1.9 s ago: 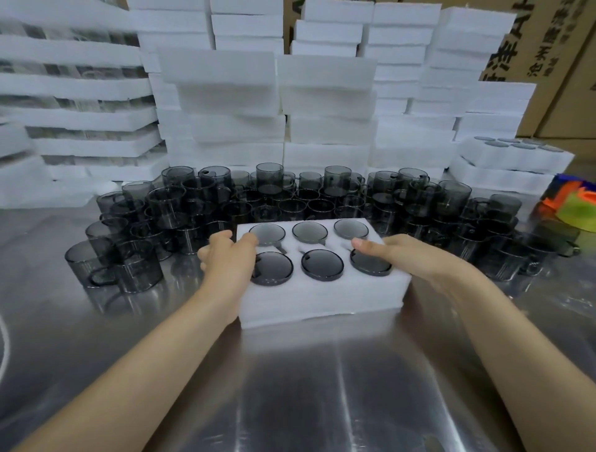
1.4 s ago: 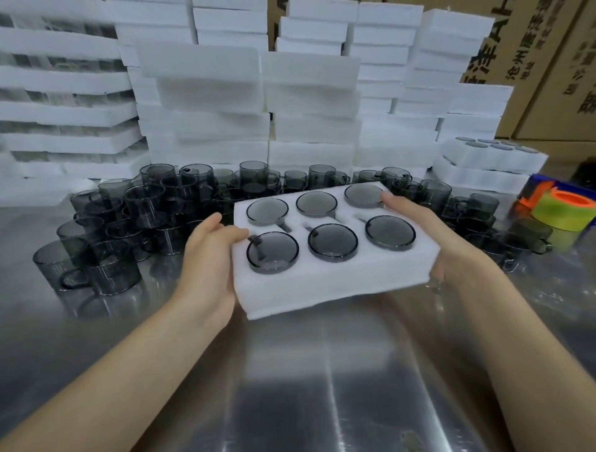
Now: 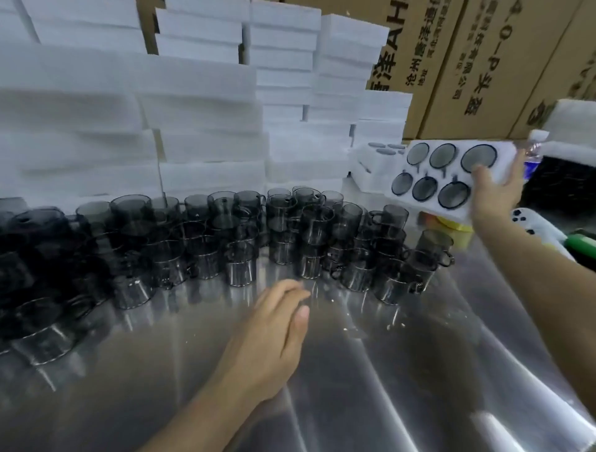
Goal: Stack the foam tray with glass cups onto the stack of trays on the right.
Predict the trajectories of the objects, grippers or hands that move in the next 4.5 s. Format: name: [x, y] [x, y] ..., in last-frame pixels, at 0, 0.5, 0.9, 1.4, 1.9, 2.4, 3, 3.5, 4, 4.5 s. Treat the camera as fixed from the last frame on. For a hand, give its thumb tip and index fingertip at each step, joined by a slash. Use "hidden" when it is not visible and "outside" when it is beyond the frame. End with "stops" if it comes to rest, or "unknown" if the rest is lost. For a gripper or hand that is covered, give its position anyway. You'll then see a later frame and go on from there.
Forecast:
white foam tray filled with six cups: [449, 179] [445, 158] [375, 175] [202, 218] [178, 211] outside [72, 174] [131, 198] [124, 198] [50, 181]
white six-groove foam tray: [307, 142] [307, 142] [306, 144] [305, 147] [322, 120] [261, 313] [199, 411] stops
white six-groove foam tray: [305, 170] [305, 170] [305, 170] [305, 170] [305, 170] [305, 170] [305, 170] [305, 168] [303, 148] [187, 260]
left hand: [303, 303]/[312, 289] [305, 301]/[311, 293] [230, 214]/[246, 212] [108, 217]/[139, 210] [100, 206]/[116, 203] outside outside [33, 177]/[52, 182] [36, 178]/[53, 183] outside/[12, 152]
right hand: [480, 165]/[518, 153] [475, 153]/[517, 140] unknown

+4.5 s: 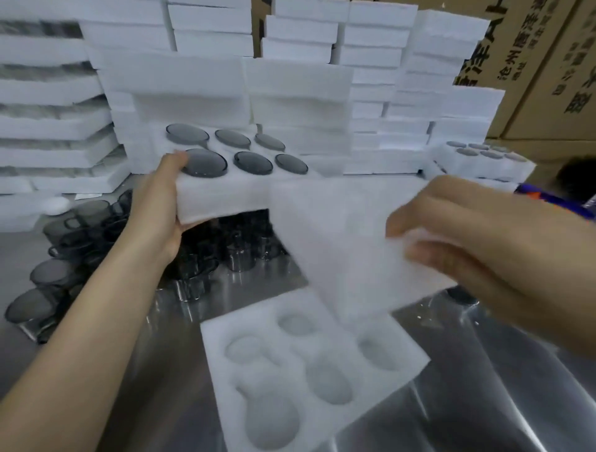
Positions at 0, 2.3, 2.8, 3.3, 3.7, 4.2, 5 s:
white foam tray filled with six cups: [237, 172] [374, 162] [366, 173] [379, 177] stops
white six-groove foam tray: [307, 368] [307, 368] [307, 368] [307, 368] [307, 368] [307, 341] [299, 330]
white six-groove foam tray: [359, 238] hidden hidden [337, 315] [298, 335] [53, 124] [113, 173]
right hand: [406, 234]/[386, 228] [381, 176]/[365, 165] [378, 184]/[364, 177] [370, 136]/[359, 131] [345, 290]/[320, 281] [247, 387]/[220, 351] [254, 332]/[208, 328]

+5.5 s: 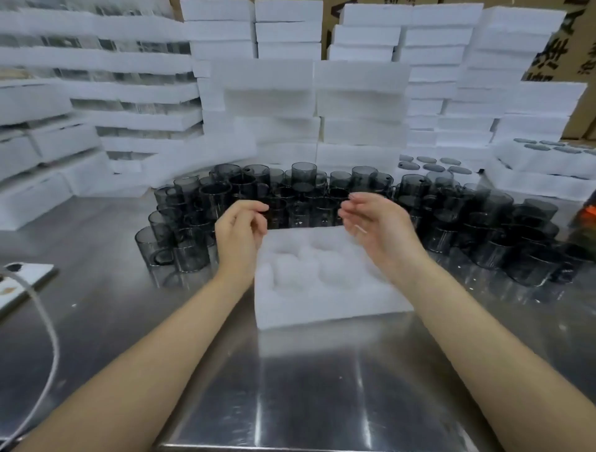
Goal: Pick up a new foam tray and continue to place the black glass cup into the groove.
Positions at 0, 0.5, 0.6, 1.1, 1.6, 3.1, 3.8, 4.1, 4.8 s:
white six-groove foam tray: [331, 275] [342, 273] [344, 268] [342, 275] [351, 266] stops
black glass cup: [414, 188] [414, 188] [414, 188] [405, 169] [338, 204] [328, 219] [320, 224] [318, 228] [319, 238]
left hand: [253, 215]/[269, 211] [271, 227]/[283, 232] [278, 234]/[292, 228] [272, 239]/[292, 227] [309, 240]/[307, 202] [322, 237]/[325, 205] [304, 246]/[305, 203] [305, 247]/[308, 206] [302, 248]/[312, 216]
right hand: [356, 212]/[347, 200] [369, 243]/[368, 234] [365, 244]/[376, 246] [420, 185]/[412, 179] [341, 220]/[352, 215] [333, 219]/[321, 199] [315, 236]/[320, 222] [311, 236]/[305, 206] [313, 244]/[308, 221]

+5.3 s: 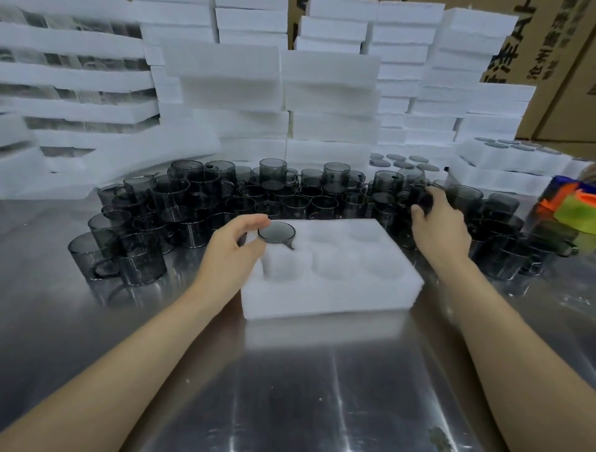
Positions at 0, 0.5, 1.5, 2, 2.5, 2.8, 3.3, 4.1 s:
black glass cup: [418, 199] [344, 175] [327, 198] [350, 194] [324, 219] [322, 228] stops
right hand: [419, 203]/[429, 189] [369, 165]/[357, 186] [317, 218]/[337, 172] [365, 181]/[355, 191] [313, 227]/[320, 188] [314, 227]/[323, 203] [301, 249]/[299, 223] [396, 203]/[394, 208]

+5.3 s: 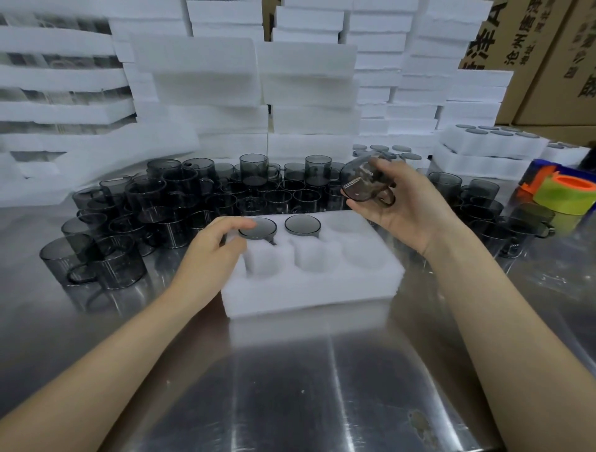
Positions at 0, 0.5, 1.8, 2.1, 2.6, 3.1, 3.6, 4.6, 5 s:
black glass cup: [363, 180] [345, 209] [345, 226] stops
black glass cup: [445, 186] [445, 186] [445, 186] [445, 186] [443, 188] [402, 149] [294, 214] [261, 223] [259, 251]
left hand: [238, 239]/[259, 221] [238, 240]/[259, 221] [235, 239]/[261, 225] [237, 238]/[260, 224] [235, 238]/[260, 227] [235, 244]/[262, 231] [250, 247]/[258, 194] [238, 203]/[243, 216] [246, 224]/[261, 218]
right hand: [372, 164]/[366, 165] [333, 222]/[337, 179] [344, 227]/[335, 210] [351, 211]/[348, 199] [436, 199]/[451, 178] [397, 165]/[405, 163] [282, 242]/[293, 181] [284, 234]/[277, 216] [275, 251]/[262, 240]

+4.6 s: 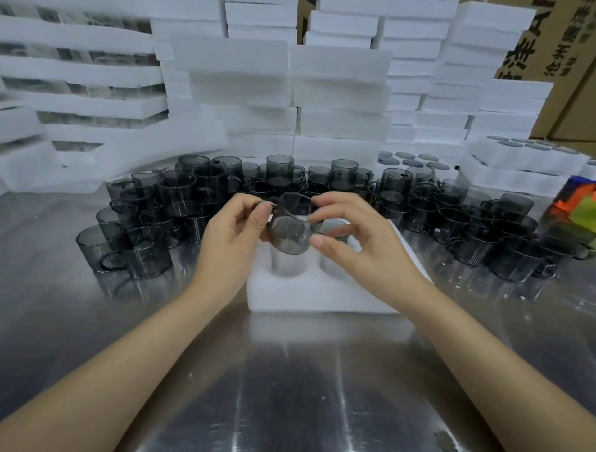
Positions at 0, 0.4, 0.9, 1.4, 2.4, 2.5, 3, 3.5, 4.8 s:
black glass cup: [292, 224] [286, 252] [285, 259] stops
black glass cup: hidden hidden hidden hidden [343, 188] [318, 211] [307, 218] [322, 231] [338, 259]
left hand: [269, 202]/[272, 215] [272, 224]/[288, 219] [281, 236]/[292, 218] [280, 242]/[292, 226] [307, 238]/[304, 200] [324, 249]/[300, 186] [305, 232]/[303, 189] [282, 213]/[301, 213] [272, 213]/[293, 221]
right hand: [313, 236]/[307, 218] [302, 253]/[288, 241] [292, 269]/[275, 247] [300, 260]/[282, 239] [356, 210]/[346, 185] [325, 228]/[314, 214] [307, 247]/[317, 180] [324, 211]/[319, 220] [312, 264]/[299, 229]

